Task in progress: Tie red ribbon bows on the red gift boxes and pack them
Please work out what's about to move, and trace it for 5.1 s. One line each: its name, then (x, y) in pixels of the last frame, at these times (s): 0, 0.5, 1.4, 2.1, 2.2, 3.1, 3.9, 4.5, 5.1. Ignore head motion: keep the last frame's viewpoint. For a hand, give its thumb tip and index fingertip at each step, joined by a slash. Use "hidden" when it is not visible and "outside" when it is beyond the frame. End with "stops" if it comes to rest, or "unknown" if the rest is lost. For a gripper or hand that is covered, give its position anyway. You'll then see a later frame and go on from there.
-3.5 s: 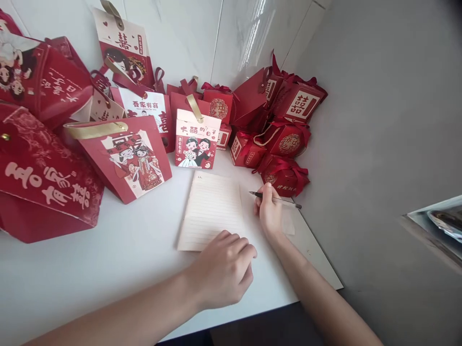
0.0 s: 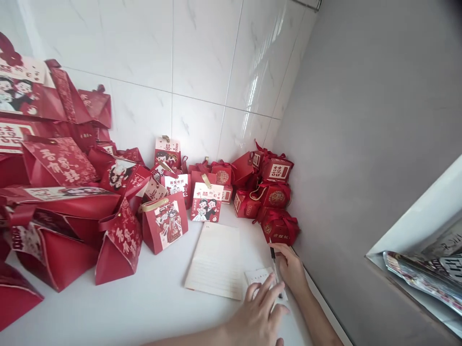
black and clear pen: (276, 271) (278, 268) (268, 274) stops
red gift box with ribbon bow: (279, 228) (279, 228) hidden (205, 221) (208, 222) (207, 229) (207, 229) (204, 232) (203, 234)
left hand: (285, 342)/(283, 313) (212, 263)/(220, 268) (214, 254)/(220, 245) (199, 232)/(191, 211) (202, 238)/(192, 211) (199, 231)/(205, 223) (194, 226)/(196, 236) (197, 231)/(190, 220) (197, 233)/(198, 213)

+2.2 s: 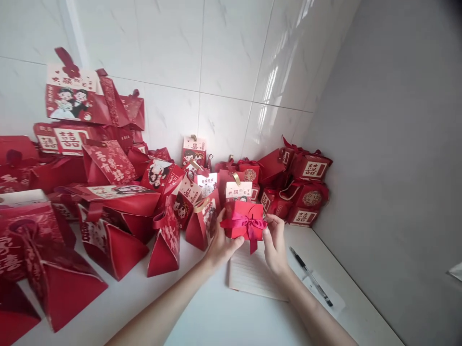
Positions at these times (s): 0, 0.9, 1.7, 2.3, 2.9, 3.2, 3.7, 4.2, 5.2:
red gift box with ribbon bow: (247, 220) (246, 227) (247, 227) (243, 230) (243, 232) (240, 229) (242, 227) (243, 228) (240, 231)
left hand: (243, 236)/(227, 208) (239, 229)/(242, 220) (236, 224)/(236, 233) (237, 229)/(228, 217) (239, 231)/(235, 210) (238, 231)/(228, 214) (242, 228)/(229, 216) (241, 231)/(231, 216) (243, 233)/(232, 216)
right hand: (265, 228)/(267, 218) (250, 245)/(260, 208) (251, 243)/(259, 211) (248, 247)/(255, 214) (250, 248)/(257, 214) (248, 246)/(255, 215) (233, 253)/(228, 247) (236, 256)/(225, 256) (234, 268)/(228, 269)

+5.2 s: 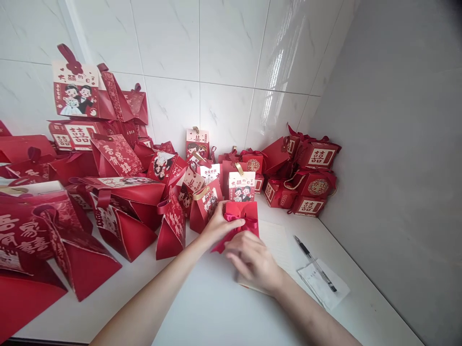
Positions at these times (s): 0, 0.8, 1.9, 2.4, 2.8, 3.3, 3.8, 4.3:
left hand: (244, 220)/(234, 205) (245, 220)/(234, 205) (243, 217)/(230, 198) (237, 211)/(233, 214) (234, 211)/(229, 220) (232, 209)/(229, 218) (232, 207)/(228, 217) (237, 214)/(232, 200)
right hand: (234, 251)/(228, 252) (260, 249)/(270, 253) (253, 221)/(263, 227) (253, 221)/(265, 225) (258, 216)/(267, 223) (261, 214)/(269, 223) (256, 232)/(265, 201) (249, 237)/(261, 196)

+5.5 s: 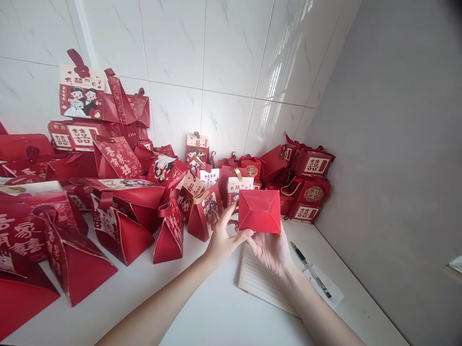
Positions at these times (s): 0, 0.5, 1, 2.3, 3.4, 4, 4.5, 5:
red gift box with ribbon bow: (259, 211) (256, 217) (248, 221) (252, 217) (252, 219) (254, 214) (255, 218) (257, 218)
left hand: (252, 229)/(240, 198) (243, 221)/(231, 195) (218, 201)/(227, 199) (254, 241)/(250, 243) (247, 230)/(245, 234) (231, 210)/(234, 204) (238, 214)/(238, 203) (236, 211)/(239, 204)
right hand: (270, 212)/(251, 209) (268, 213)/(246, 212) (264, 222)/(246, 215) (252, 233)/(269, 212) (251, 235)/(270, 210) (265, 212)/(262, 209) (266, 213)/(252, 218) (264, 213)/(251, 222)

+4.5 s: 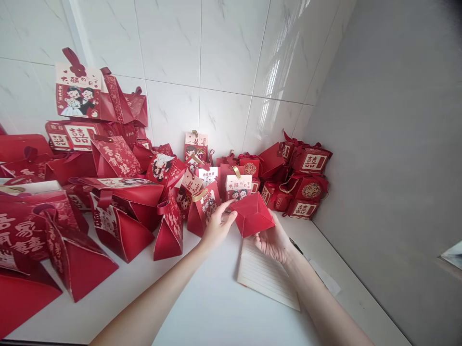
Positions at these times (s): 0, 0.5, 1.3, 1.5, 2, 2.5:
left hand: (237, 211)/(236, 200) (234, 208)/(237, 201) (243, 219)/(236, 203) (249, 230)/(232, 202) (218, 202)/(231, 204) (232, 206)/(228, 206)
right hand: (264, 209)/(250, 215) (262, 210)/(249, 219) (260, 211)/(250, 222) (263, 208)/(247, 222) (249, 223)/(259, 204) (245, 233)/(258, 207)

